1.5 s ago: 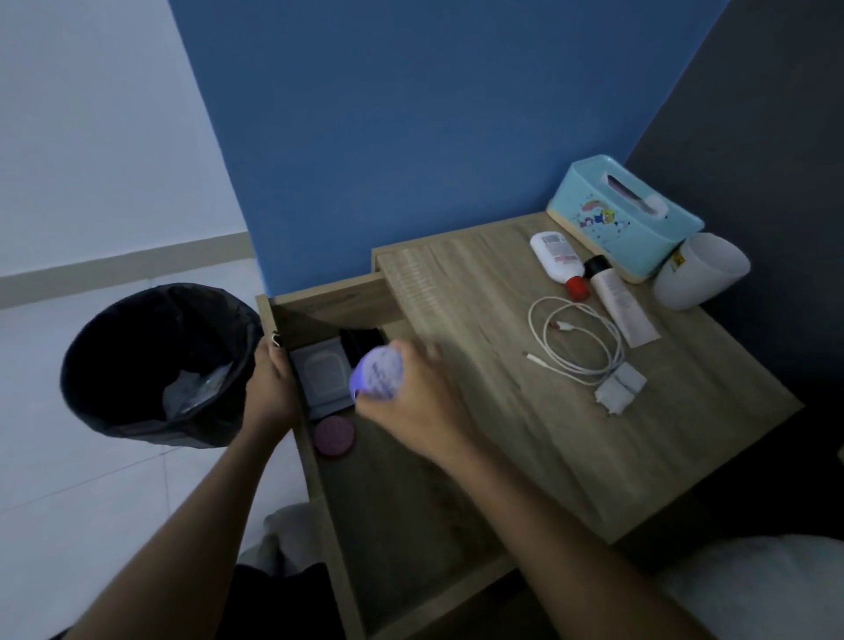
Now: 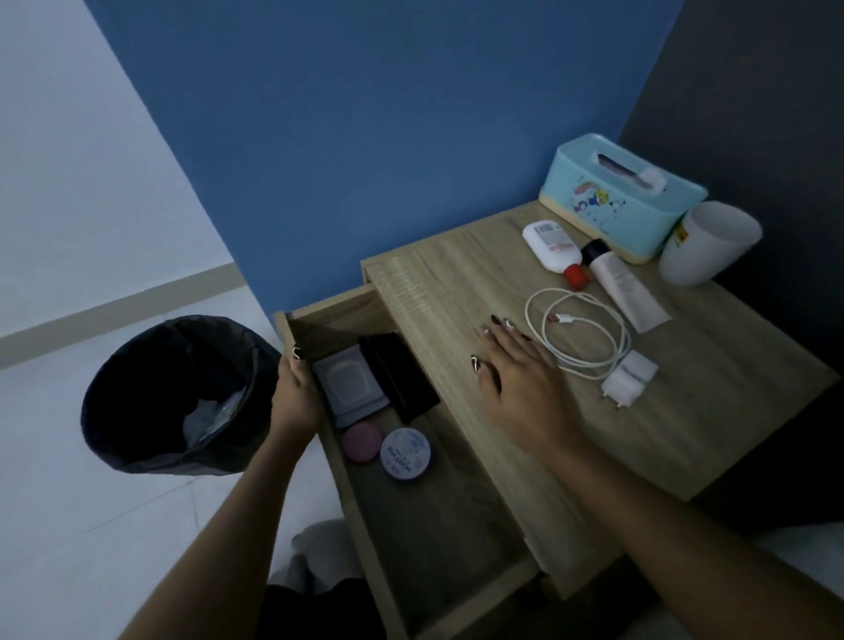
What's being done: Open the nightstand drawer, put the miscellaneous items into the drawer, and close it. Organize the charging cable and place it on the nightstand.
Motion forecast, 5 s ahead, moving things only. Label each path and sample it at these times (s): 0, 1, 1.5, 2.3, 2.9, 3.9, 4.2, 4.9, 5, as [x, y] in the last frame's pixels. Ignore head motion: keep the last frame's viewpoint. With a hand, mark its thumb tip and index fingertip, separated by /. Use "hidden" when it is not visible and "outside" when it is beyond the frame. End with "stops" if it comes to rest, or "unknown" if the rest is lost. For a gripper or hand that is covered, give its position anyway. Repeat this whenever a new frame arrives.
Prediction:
wooden nightstand drawer: [393, 475] [577, 386] hidden hidden hidden hidden hidden hidden hidden
white charging cable: [576, 331] [576, 331] [576, 331] [569, 333] [727, 206] hidden hidden hidden hidden
left hand: [299, 351]/[299, 347] [429, 303]/[409, 308] [427, 305]/[403, 307] [372, 319]/[323, 306] [691, 0]/outside unknown
right hand: [484, 362]/[486, 332] [487, 361]/[490, 331] [485, 358]/[487, 328] [575, 328]/[578, 304] outside unknown

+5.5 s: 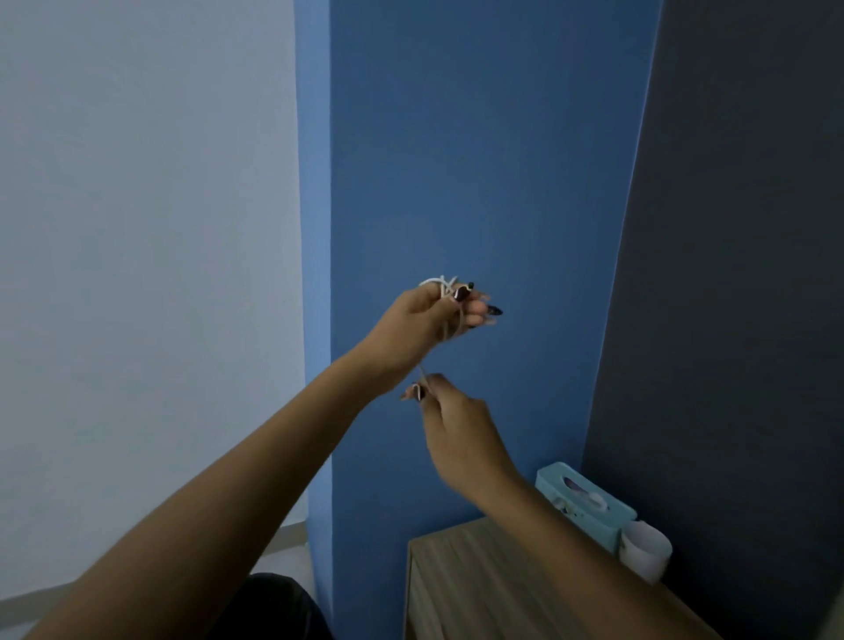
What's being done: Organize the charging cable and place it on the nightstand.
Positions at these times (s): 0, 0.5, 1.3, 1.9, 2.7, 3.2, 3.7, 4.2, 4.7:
white charging cable: [442, 310] [449, 379] [430, 328] [447, 408] [450, 372] [435, 384] [455, 380] [461, 389] [470, 405]
left hand: [456, 300]/[481, 305] [437, 372]/[407, 414] [446, 312]/[465, 336] [461, 369]/[431, 415] [434, 342]/[443, 361] [414, 355]/[424, 374] [430, 349]/[438, 377] [437, 354]/[446, 386] [445, 374]/[447, 391]
right hand: [426, 390]/[411, 404] [497, 370]/[488, 382] [399, 405]/[387, 413] [479, 371]/[439, 355] [465, 403]/[446, 413] [445, 415]/[443, 404] [463, 398]/[455, 385] [456, 391]/[486, 382] [470, 409]/[455, 396]

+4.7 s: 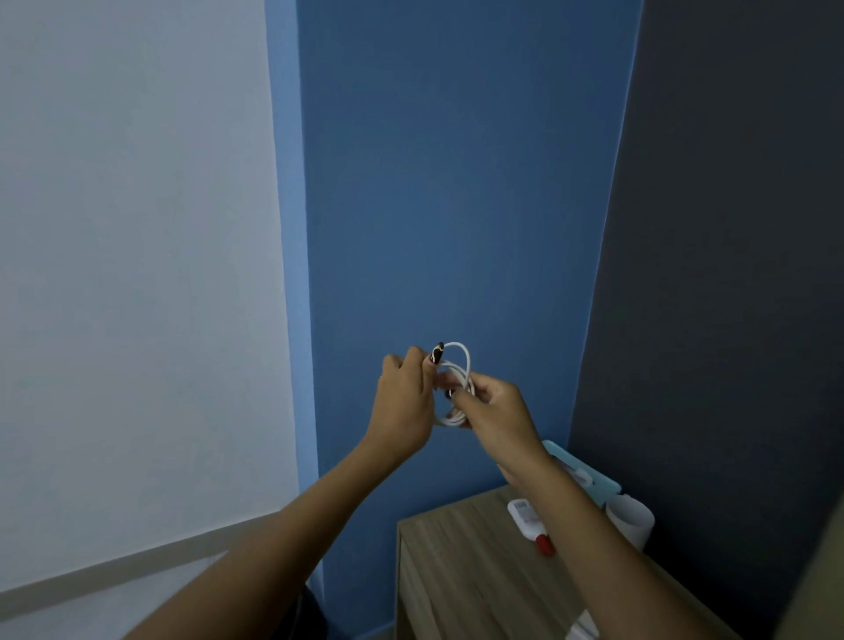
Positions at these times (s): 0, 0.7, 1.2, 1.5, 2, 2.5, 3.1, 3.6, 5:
white charging cable: [451, 385] [419, 377] [460, 379] [464, 378] [451, 375] [472, 399] [511, 438] [630, 455] [703, 622]
white charger plug: [583, 627] [583, 627] [583, 627] [583, 627] [583, 627] [583, 627] [583, 627] [583, 627] [645, 569]
left hand: [426, 354]/[429, 372] [392, 358]/[406, 380] [439, 344]/[443, 379] [437, 339]/[444, 374] [422, 340]/[430, 375] [443, 367]/[456, 398] [494, 409]/[508, 429] [548, 439]/[548, 432] [650, 583]/[641, 549]
right hand: [452, 389]/[436, 376] [455, 416]/[439, 422] [462, 383]/[471, 382] [460, 385]/[459, 369] [446, 416]/[448, 389] [499, 451]/[484, 411] [499, 459]/[516, 410] [616, 468]/[637, 447] [679, 620]/[731, 628]

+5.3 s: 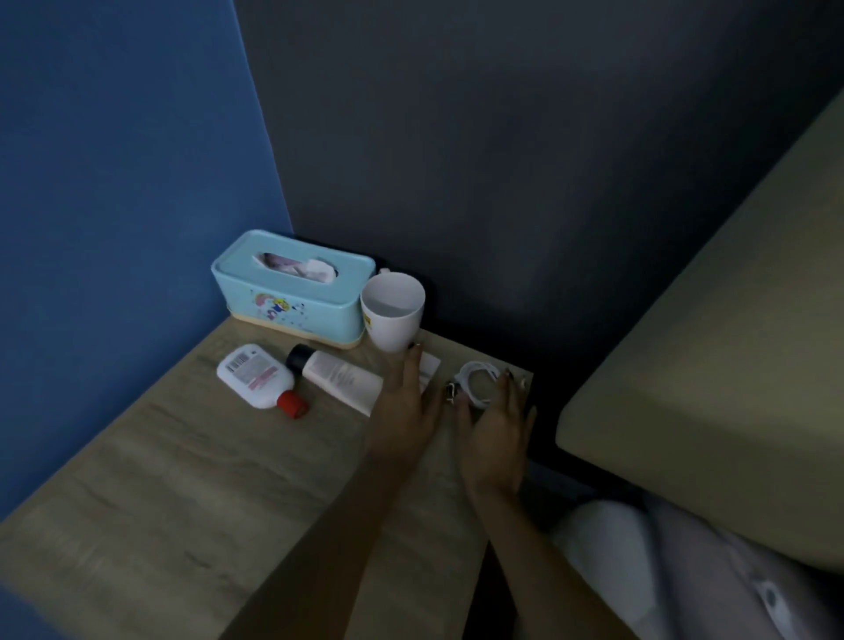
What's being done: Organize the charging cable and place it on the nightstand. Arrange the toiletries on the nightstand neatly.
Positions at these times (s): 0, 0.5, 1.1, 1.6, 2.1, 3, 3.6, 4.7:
white bottle with red cap: [260, 379] [260, 379] [260, 379] [260, 379] [260, 379] [209, 371] [209, 366] [221, 327]
pale pink tube with black cap: [339, 377] [339, 377] [339, 377] [339, 377] [339, 377] [317, 378] [273, 371] [287, 317]
left hand: [440, 384]/[417, 344] [427, 392]/[409, 348] [438, 396]/[413, 350] [208, 463]/[175, 428] [224, 440]/[195, 387] [182, 368]/[206, 354] [223, 396]/[169, 344] [248, 349]/[202, 329]
right hand: [459, 393]/[506, 372] [454, 401]/[496, 376] [453, 406]/[504, 375] [319, 452]/[347, 395] [314, 431]/[344, 368] [299, 357]/[301, 350] [243, 364]/[263, 288] [271, 359]/[282, 339]

